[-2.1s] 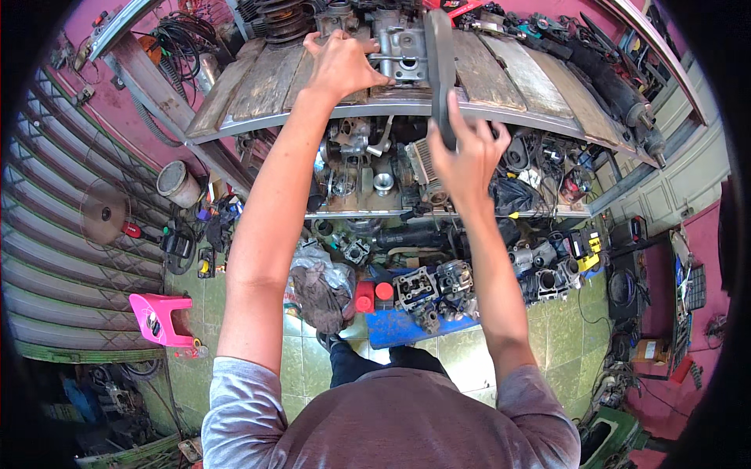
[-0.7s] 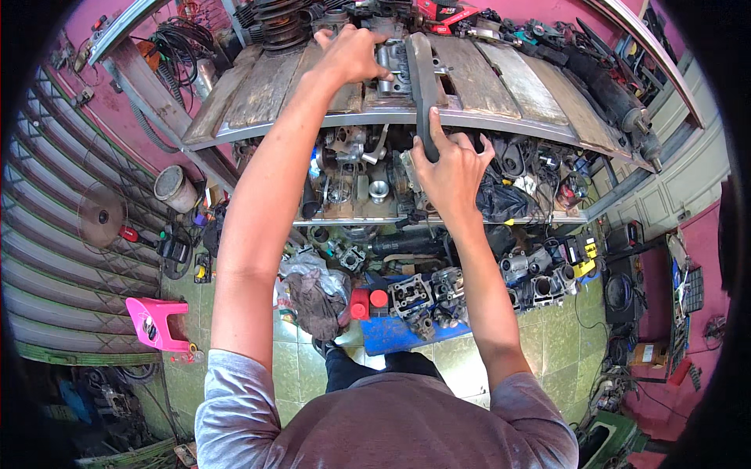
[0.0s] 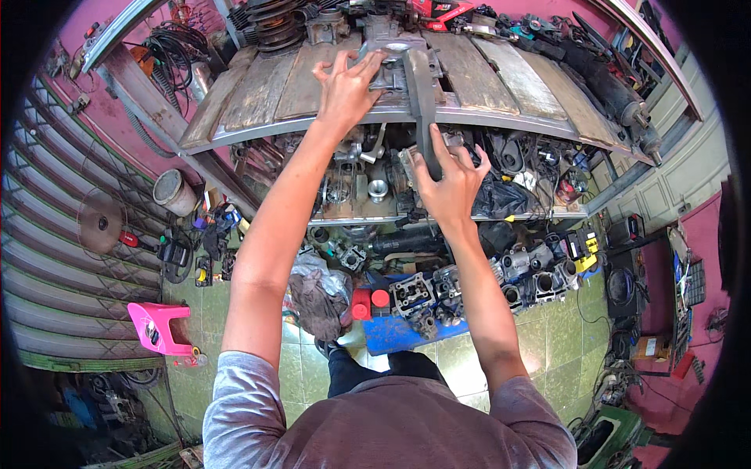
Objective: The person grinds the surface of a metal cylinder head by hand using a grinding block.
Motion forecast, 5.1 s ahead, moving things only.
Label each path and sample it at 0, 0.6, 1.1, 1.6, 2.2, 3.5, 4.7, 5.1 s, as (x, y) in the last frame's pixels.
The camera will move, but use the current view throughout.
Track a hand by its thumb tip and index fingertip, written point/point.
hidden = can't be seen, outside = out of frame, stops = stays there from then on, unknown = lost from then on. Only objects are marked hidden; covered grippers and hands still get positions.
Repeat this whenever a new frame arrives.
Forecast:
long dark grey grinding block with handle: (422, 109) (420, 86) (417, 86) (420, 87) (428, 88) (421, 113) (379, 91) (385, 119)
left hand: (381, 91)/(386, 53) (386, 95)/(363, 74) (390, 86)/(367, 65) (392, 92)/(356, 44) (380, 86)/(367, 38) (374, 97)/(357, 37) (376, 97)/(354, 45) (369, 93)/(351, 44)
right hand: (420, 156)/(432, 124) (415, 134)/(428, 105) (417, 133)/(429, 105) (420, 133)/(431, 104) (427, 136)/(438, 105) (417, 164)/(430, 133) (380, 142)/(389, 108) (383, 164)/(392, 131)

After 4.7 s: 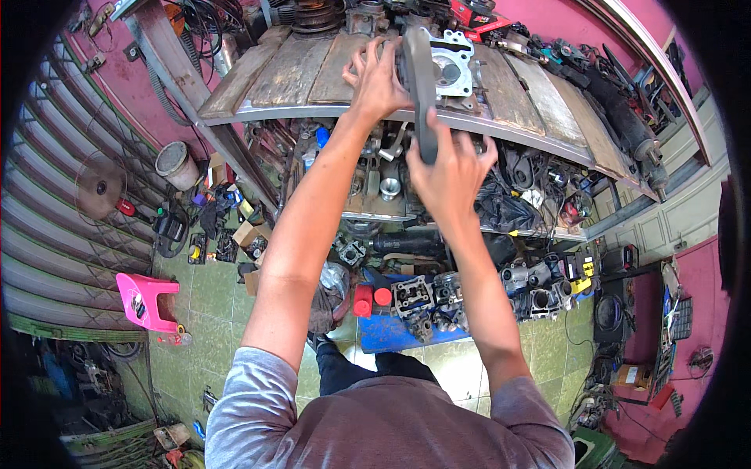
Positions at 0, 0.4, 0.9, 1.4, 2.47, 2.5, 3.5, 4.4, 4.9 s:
long dark grey grinding block with handle: (422, 91) (425, 119) (432, 73) (440, 62) (416, 113) (420, 106) (428, 54) (435, 69) (458, 82)
right hand: (415, 142)/(431, 110) (417, 164)/(431, 133) (426, 125)/(442, 95) (435, 114)/(451, 84) (413, 169)/(423, 132) (415, 156)/(426, 120) (419, 105)/(434, 76) (423, 110)/(439, 81) (452, 127)/(464, 97)

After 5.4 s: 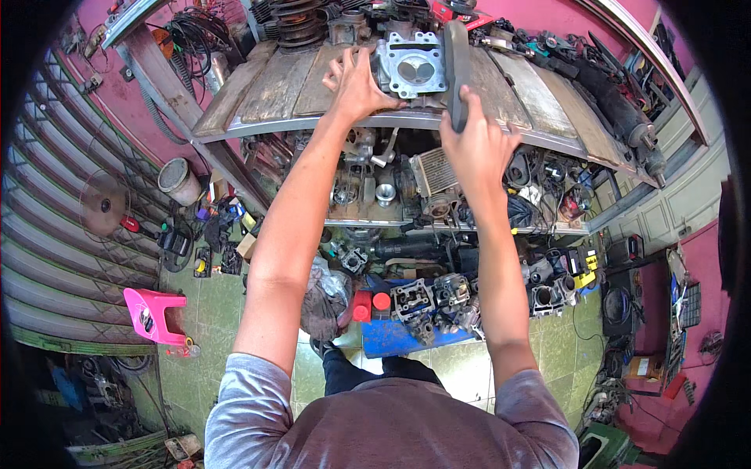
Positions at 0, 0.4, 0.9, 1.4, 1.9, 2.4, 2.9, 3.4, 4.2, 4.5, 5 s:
long dark grey grinding block with handle: (458, 75) (466, 86) (466, 101) (456, 123) (424, 71) (422, 98) (399, 104) (436, 106) (441, 87) (425, 96) (427, 98)
left hand: (399, 108)/(370, 48) (400, 107)/(371, 47) (399, 106)/(366, 49) (399, 107)/(365, 49) (405, 107)/(374, 48) (401, 108)/(366, 50) (396, 103)/(360, 50) (402, 105)/(367, 50) (388, 90)/(384, 37) (378, 93)/(368, 43) (391, 68)/(362, 36)
right hand: (450, 123)/(467, 94) (457, 126)/(474, 103) (459, 142)/(474, 119) (443, 161)/(460, 134) (420, 119)/(433, 91) (426, 137)/(438, 112) (411, 139)/(420, 106) (431, 150)/(447, 118) (430, 127)/(448, 102) (418, 138)/(433, 111) (418, 141)/(434, 114)

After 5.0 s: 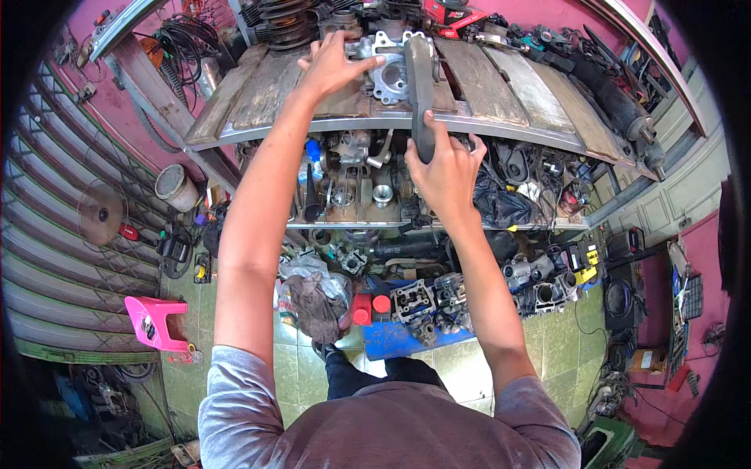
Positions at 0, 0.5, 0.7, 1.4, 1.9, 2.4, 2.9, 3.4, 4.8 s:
long dark grey grinding block with handle: (421, 97) (422, 100) (430, 105) (433, 113) (434, 87) (423, 90) (391, 117) (394, 110) (392, 91)
left hand: (384, 67)/(353, 35) (382, 61)/(352, 38) (385, 65)/(354, 40) (393, 67)/(364, 27) (394, 85)/(370, 37) (379, 90)/(361, 45) (372, 88)/(361, 46) stops
right hand: (413, 142)/(429, 114) (416, 145)/(431, 117) (418, 149)/(434, 121) (427, 159)/(442, 133) (427, 136)/(442, 107) (418, 136)/(432, 106) (389, 166)/(400, 131) (395, 161)/(403, 128) (387, 151)/(404, 119)

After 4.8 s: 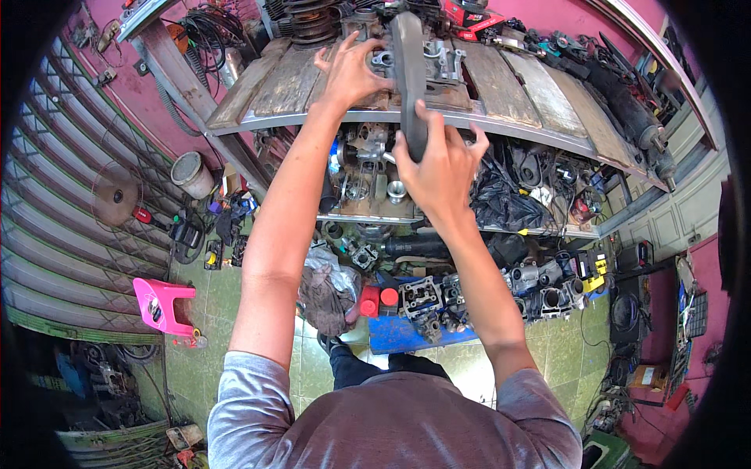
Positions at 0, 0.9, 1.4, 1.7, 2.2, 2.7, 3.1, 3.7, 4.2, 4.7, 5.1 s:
long dark grey grinding block with handle: (411, 84) (438, 78) (450, 105) (443, 115) (443, 121) (448, 102) (452, 104) (464, 94) (470, 116) (491, 102) (442, 89)
right hand: (404, 141)/(421, 111) (430, 126)/(447, 99) (443, 148)/(457, 120) (437, 163)/(450, 134) (434, 164)/(448, 135) (435, 154)/(450, 125) (441, 153)/(457, 126) (461, 140)/(475, 114) (462, 162)/(475, 138) (475, 145)/(491, 124) (432, 140)/(448, 112)

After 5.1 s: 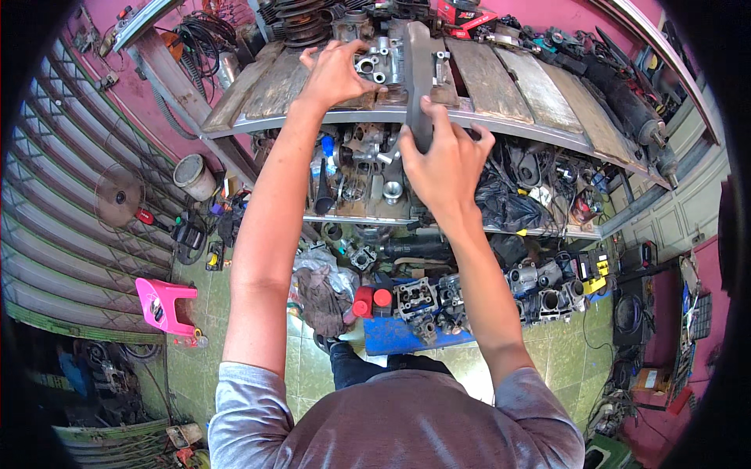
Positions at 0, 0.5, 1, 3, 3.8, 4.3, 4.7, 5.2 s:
long dark grey grinding block with handle: (419, 86) (423, 116) (428, 119) (411, 128) (406, 127) (412, 125) (416, 132) (422, 134)
left hand: (379, 91)/(366, 50) (375, 87)/(371, 47) (376, 90)/(387, 56) (376, 97)/(356, 76) (371, 95)/(353, 75) (374, 93)/(354, 72) (390, 67)/(360, 47) (387, 73)/(363, 37)
right hand: (410, 138)/(426, 109) (416, 163)/(429, 136) (420, 166)/(434, 138) (409, 171)/(420, 146) (405, 169)/(415, 145) (408, 168)/(420, 143) (413, 176)/(424, 152) (417, 179)/(428, 154)

